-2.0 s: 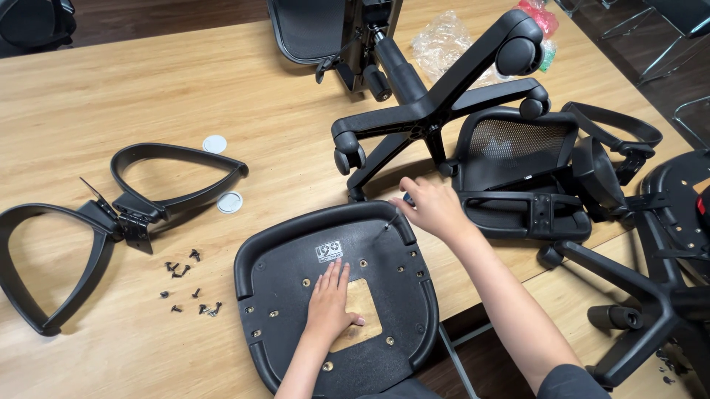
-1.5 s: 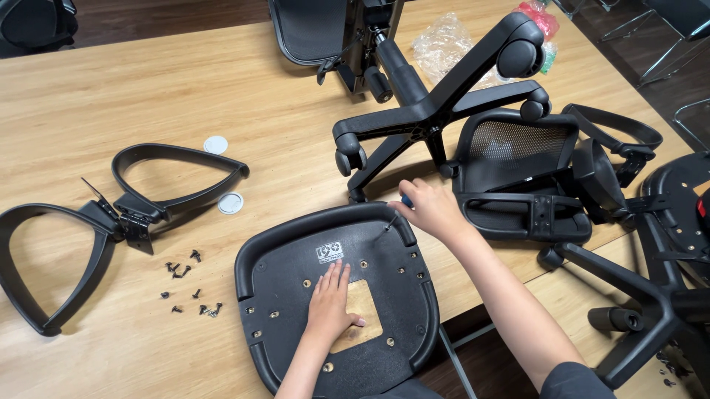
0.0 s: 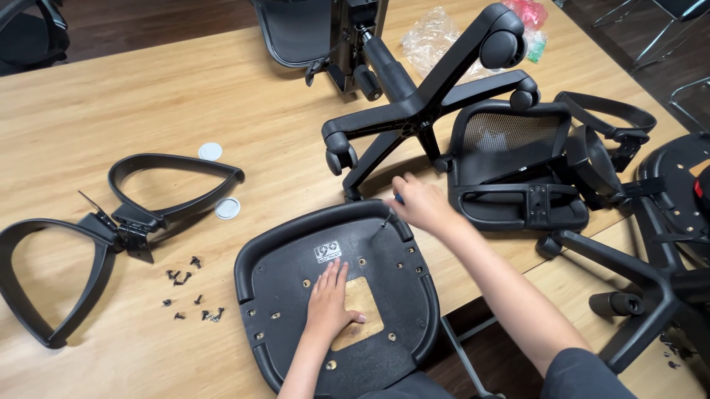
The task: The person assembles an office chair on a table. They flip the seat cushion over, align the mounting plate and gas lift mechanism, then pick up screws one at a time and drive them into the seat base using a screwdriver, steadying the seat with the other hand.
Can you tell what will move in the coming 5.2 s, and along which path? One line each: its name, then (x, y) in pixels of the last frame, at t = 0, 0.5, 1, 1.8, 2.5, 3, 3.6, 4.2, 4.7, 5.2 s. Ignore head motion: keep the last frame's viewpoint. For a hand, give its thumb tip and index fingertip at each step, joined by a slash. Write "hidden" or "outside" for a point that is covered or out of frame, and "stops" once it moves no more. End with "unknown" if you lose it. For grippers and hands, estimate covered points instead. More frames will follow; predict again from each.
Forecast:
blue-handled screwdriver: (396, 203) (397, 203) (397, 202) (392, 207) (383, 208) (393, 198) (393, 192) (396, 192) (388, 193) (394, 187)
left hand: (365, 323)/(343, 264) (365, 323)/(344, 263) (365, 322)/(345, 263) (364, 323)/(343, 264) (390, 235)/(376, 207) (390, 208)/(389, 199) (393, 204)/(392, 189) (400, 203)/(400, 190) (392, 203)/(390, 195) (395, 202)/(391, 193)
right hand: (388, 202)/(397, 192) (393, 204)/(399, 193) (390, 197)/(400, 189) (390, 214)/(393, 197) (382, 198)/(392, 191) (395, 206)/(399, 191) (391, 200)/(398, 187) (395, 196)/(400, 186) (389, 197)/(398, 187) (383, 186)/(405, 188)

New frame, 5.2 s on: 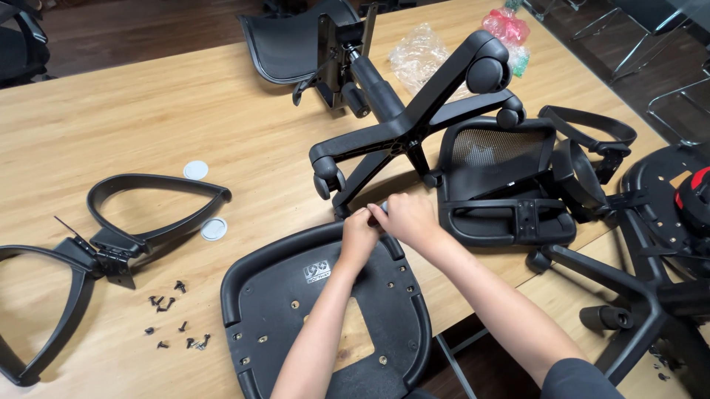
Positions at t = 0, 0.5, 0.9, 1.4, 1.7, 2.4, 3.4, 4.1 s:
blue-handled screwdriver: (383, 209) (381, 216) (389, 213) (380, 214) (382, 213) (385, 218) (383, 223) (383, 235)
left hand: (384, 224)/(380, 215) (382, 230)/(387, 218) (388, 225)/(390, 212) (380, 226)/(379, 214) (377, 227)/(384, 213) (386, 231)/(386, 226) (375, 247)/(374, 223) (349, 291)/(338, 266)
right hand: (371, 209)/(394, 211) (378, 211)/(395, 211) (387, 222)/(397, 209) (378, 227)/(382, 209) (376, 214)/(395, 212) (377, 217)/(392, 211) (388, 237)/(381, 227) (386, 233)/(389, 223)

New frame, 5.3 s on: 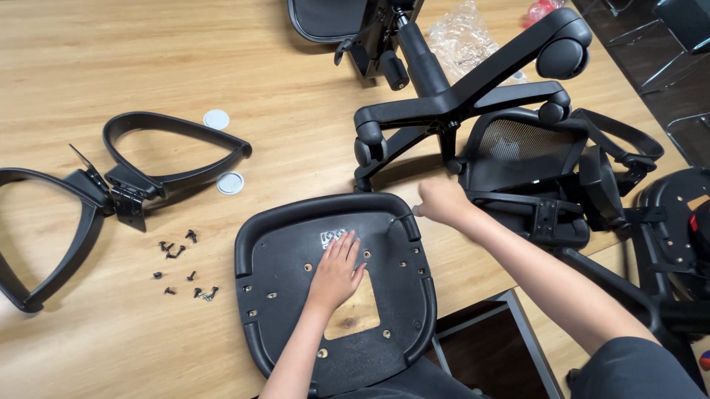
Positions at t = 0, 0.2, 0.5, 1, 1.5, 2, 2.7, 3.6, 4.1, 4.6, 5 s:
right hand: (415, 211)/(426, 202) (421, 213)/(420, 199) (419, 207)/(421, 205) (425, 213)/(421, 200) (415, 205)/(421, 200) (419, 209)/(419, 206) (411, 215)/(411, 204) (415, 205)/(421, 202) (410, 214)/(409, 206) (422, 220)/(418, 203) (416, 204)/(428, 203)

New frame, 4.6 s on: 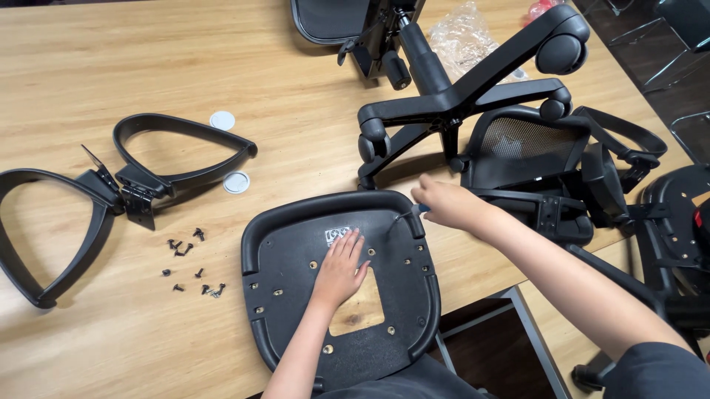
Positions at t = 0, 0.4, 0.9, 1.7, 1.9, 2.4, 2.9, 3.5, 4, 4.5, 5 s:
blue-handled screwdriver: (419, 208) (420, 202) (427, 204) (387, 214) (381, 218) (318, 233) (227, 266) (251, 264) (291, 267) (297, 265) (298, 266)
small silver screw: hidden hidden hidden hidden hidden hidden hidden (204, 294) (240, 266) (246, 262) (246, 263)
left hand: (367, 261)/(360, 235) (366, 260)/(360, 235) (268, 228)/(250, 220) (259, 236)/(244, 231) (258, 235)/(244, 229) (198, 286)/(194, 282) (217, 297)/(209, 290) (205, 292)/(203, 290) (229, 267)/(236, 261) (240, 266)/(249, 263) (236, 264)/(247, 262)
right hand: (425, 216)/(422, 199) (419, 201)/(431, 200) (424, 205)/(441, 199) (387, 214)/(396, 210) (382, 217)/(391, 214) (317, 233)/(325, 224) (225, 266)/(235, 258) (252, 264)/(259, 257) (295, 267)/(298, 262) (301, 273)/(305, 262) (303, 272)/(306, 263)

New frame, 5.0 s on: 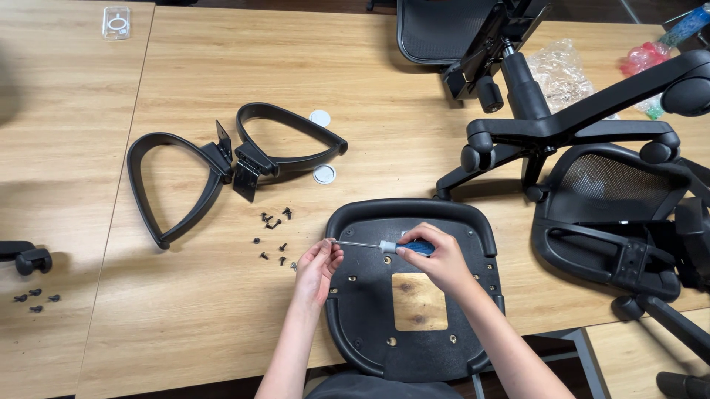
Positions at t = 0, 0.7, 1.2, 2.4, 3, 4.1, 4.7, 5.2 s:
blue-handled screwdriver: (394, 247) (391, 247) (391, 245) (394, 241) (396, 238) (355, 208) (344, 211) (344, 213)
left hand: (325, 241)/(333, 241) (322, 234)/(329, 233) (324, 233)/(331, 233) (332, 232)/(337, 229) (328, 244)/(333, 245) (357, 282)/(347, 259) (365, 291)/(351, 259) (328, 262)/(322, 250)
right hand: (399, 253)/(400, 246) (397, 258)/(399, 245) (397, 256)/(399, 245) (400, 243)/(401, 238) (397, 238)/(402, 232) (342, 213)/(350, 197) (335, 215)/(341, 199) (338, 218)/(340, 199)

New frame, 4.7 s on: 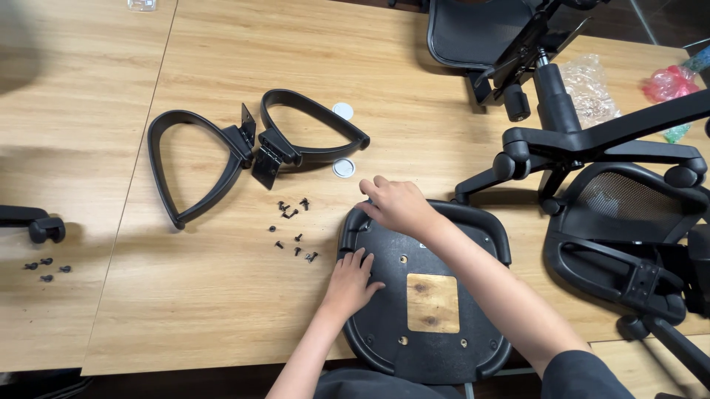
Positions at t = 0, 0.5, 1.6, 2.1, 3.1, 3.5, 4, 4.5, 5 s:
blue-handled screwdriver: (372, 205) (372, 206) (382, 202) (372, 206) (376, 207) (378, 208) (386, 204) stops
small silver screw: (365, 227) (368, 228) (366, 227) (367, 228) (373, 226) (375, 228) stops
small silver screw: (308, 256) (308, 256) (308, 256) (308, 256) (363, 261) (369, 258) stops
left hand: (380, 286)/(368, 254) (346, 254)/(341, 242) (298, 259)/(303, 252) (309, 258)/(304, 253) (364, 263)/(364, 255) (367, 261)/(367, 254) stops
right hand: (363, 208)/(370, 193) (365, 211)/(369, 192) (373, 208)/(381, 193) (366, 207)/(377, 195) (370, 210)/(373, 200) (371, 215)/(374, 195) (377, 211)/(384, 196) (377, 206)/(385, 196) (378, 213)/(382, 198)

